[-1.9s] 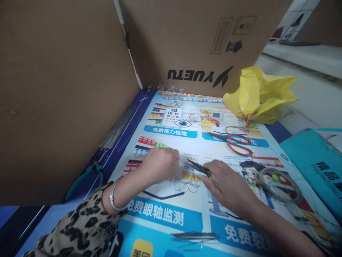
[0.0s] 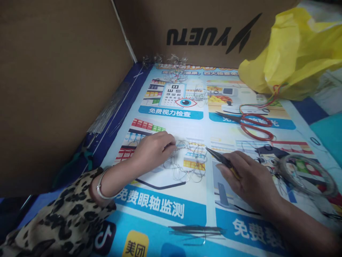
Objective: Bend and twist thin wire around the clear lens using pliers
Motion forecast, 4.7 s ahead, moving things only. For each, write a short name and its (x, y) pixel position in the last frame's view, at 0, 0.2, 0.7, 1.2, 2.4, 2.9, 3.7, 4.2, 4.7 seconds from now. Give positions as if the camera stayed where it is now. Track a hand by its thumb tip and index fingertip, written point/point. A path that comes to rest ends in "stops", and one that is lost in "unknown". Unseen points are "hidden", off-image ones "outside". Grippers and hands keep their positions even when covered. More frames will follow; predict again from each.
needle-nose pliers with yellow and black handles: (225, 161) (224, 164) (226, 161) (226, 161) (225, 162) (226, 162) (225, 162) (228, 162) (235, 160)
thin looped wire frame: (190, 161) (187, 161) (186, 160) (189, 160) (190, 161) (191, 161) (190, 161) (191, 162) (200, 155)
left hand: (173, 147)/(173, 148) (172, 146)/(172, 147) (163, 140)/(169, 142) (171, 154)/(172, 156) (175, 162)/(182, 165) (174, 163)/(179, 166) (174, 161)/(178, 161) (171, 159)/(182, 166) (188, 149)/(184, 151)
right hand: (220, 166)/(222, 161) (219, 168)/(221, 162) (221, 168)/(222, 161) (222, 167)/(222, 161) (221, 165)/(222, 163) (221, 166)/(222, 162) (221, 168)/(223, 163) (222, 167)/(223, 162) (230, 165)/(229, 162)

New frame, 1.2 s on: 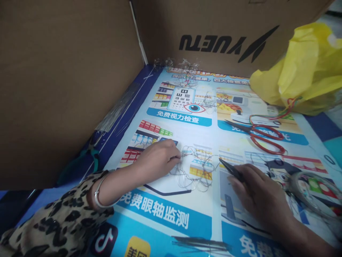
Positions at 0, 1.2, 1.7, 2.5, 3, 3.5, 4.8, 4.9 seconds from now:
needle-nose pliers with yellow and black handles: (236, 173) (235, 173) (236, 173) (234, 173) (238, 174) (247, 173) (242, 170) (241, 170)
thin looped wire frame: (196, 168) (197, 168) (198, 168) (198, 168) (199, 170) (209, 163) (204, 169) (204, 171)
left hand: (178, 159)/(179, 161) (182, 169)/(189, 172) (181, 169)/(186, 173) (181, 167)/(185, 168) (178, 165)/(189, 173) (197, 157)/(192, 158) (187, 173)/(189, 175) (189, 178)/(192, 177)
right hand: (231, 178)/(231, 172) (231, 177)/(231, 173) (230, 177)/(231, 173) (230, 179)/(231, 174) (231, 179)/(232, 173) (240, 177)/(239, 174) (238, 175)/(237, 174) (237, 174)/(236, 172)

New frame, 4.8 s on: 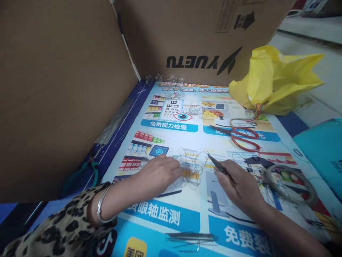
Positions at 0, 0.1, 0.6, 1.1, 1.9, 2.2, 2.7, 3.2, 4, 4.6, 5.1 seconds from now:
needle-nose pliers with yellow and black handles: (221, 168) (220, 168) (214, 167) (215, 168) (210, 170) (210, 170) (210, 170) (210, 170) (209, 171) stops
thin looped wire frame: (190, 170) (190, 172) (192, 179) (193, 181) (192, 182) (192, 182) (192, 183) (190, 185) (189, 188) stops
left hand: (176, 174)/(179, 176) (178, 178)/(181, 178) (177, 181)/(180, 180) (175, 177)/(180, 179) (181, 172)/(182, 166) (180, 170)/(182, 165) (180, 171)/(181, 170) (179, 170)/(180, 171) stops
right hand: (218, 172)/(218, 172) (217, 172)/(218, 170) (211, 171)/(217, 169) (212, 171)/(217, 169) (208, 172)/(214, 171) (208, 171)/(214, 172) (208, 172)/(214, 171) (208, 173)/(213, 172) stops

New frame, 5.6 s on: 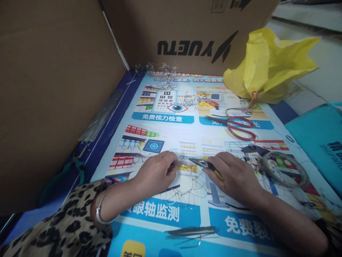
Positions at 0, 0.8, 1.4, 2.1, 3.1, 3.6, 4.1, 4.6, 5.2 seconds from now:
needle-nose pliers with yellow and black handles: (208, 165) (204, 167) (204, 166) (205, 169) (203, 164) (201, 165) (201, 155) (198, 128) (197, 132)
thin looped wire frame: (187, 182) (186, 184) (186, 184) (187, 182) (183, 181) (183, 182) (184, 174) (184, 145) (182, 150)
left hand: (172, 167)/(174, 167) (172, 170)/(177, 169) (173, 170)/(177, 170) (172, 170)/(176, 170) (170, 167)/(173, 168) (169, 168)/(172, 168) (170, 163)/(173, 164) (173, 137)/(174, 137) (177, 140)/(175, 139)
right hand: (205, 168)/(209, 164) (206, 170)/(209, 166) (206, 170)/(209, 166) (212, 171)/(218, 171) (205, 169)/(207, 163) (204, 169)/(208, 166) (200, 159)/(204, 157) (195, 130)/(201, 128) (196, 135)/(201, 132)

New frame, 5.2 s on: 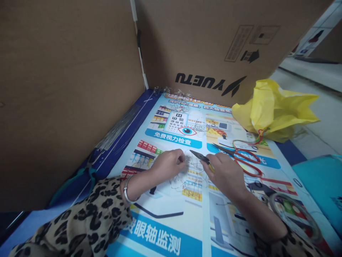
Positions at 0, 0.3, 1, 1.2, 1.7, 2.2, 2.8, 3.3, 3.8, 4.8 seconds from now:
needle-nose pliers with yellow and black handles: (205, 159) (205, 160) (204, 160) (204, 161) (204, 162) (205, 162) (204, 162) (205, 162) (204, 163) (200, 170)
right hand: (203, 162)/(208, 160) (203, 162)/(208, 161) (203, 163)/(208, 162) (203, 163)/(208, 162) (205, 164)/(209, 162) (207, 164)/(210, 161) (205, 165)/(209, 161) (205, 165)/(209, 162) (204, 165)/(208, 163) (202, 171)/(203, 166)

